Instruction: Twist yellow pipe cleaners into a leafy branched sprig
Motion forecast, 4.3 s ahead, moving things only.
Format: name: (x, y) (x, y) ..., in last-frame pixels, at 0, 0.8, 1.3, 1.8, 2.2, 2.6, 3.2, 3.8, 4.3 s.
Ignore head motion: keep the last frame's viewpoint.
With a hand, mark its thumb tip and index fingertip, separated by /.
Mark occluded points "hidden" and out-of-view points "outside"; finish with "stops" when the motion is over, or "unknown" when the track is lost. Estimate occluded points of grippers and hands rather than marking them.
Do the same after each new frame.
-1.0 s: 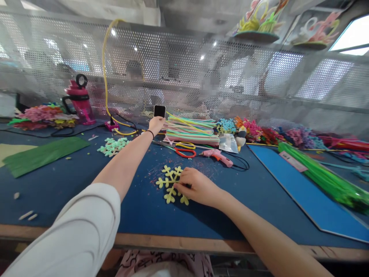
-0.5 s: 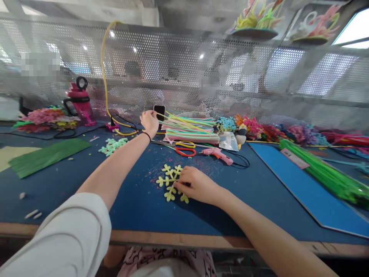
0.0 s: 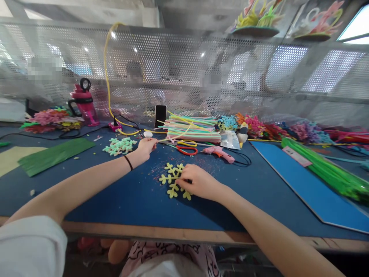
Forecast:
long yellow pipe cleaner: (175, 142) (178, 156) (160, 162) (149, 180) (142, 156) (145, 186) (136, 211) (138, 208) (144, 205)
left hand: (158, 141)/(156, 142) (161, 161)/(164, 159) (170, 162)/(174, 162) (170, 168)/(175, 165) (161, 177)/(173, 174) (170, 171)/(175, 170) (172, 176)/(172, 177) (173, 178)/(172, 180) (174, 176)/(175, 177)
right hand: (177, 181)/(187, 188) (200, 145)/(202, 148) (179, 169)/(176, 170) (190, 157)/(187, 157) (184, 166)/(178, 166) (192, 160)/(185, 160) (177, 176)/(170, 172) (178, 181)/(178, 184) (178, 174)/(180, 176)

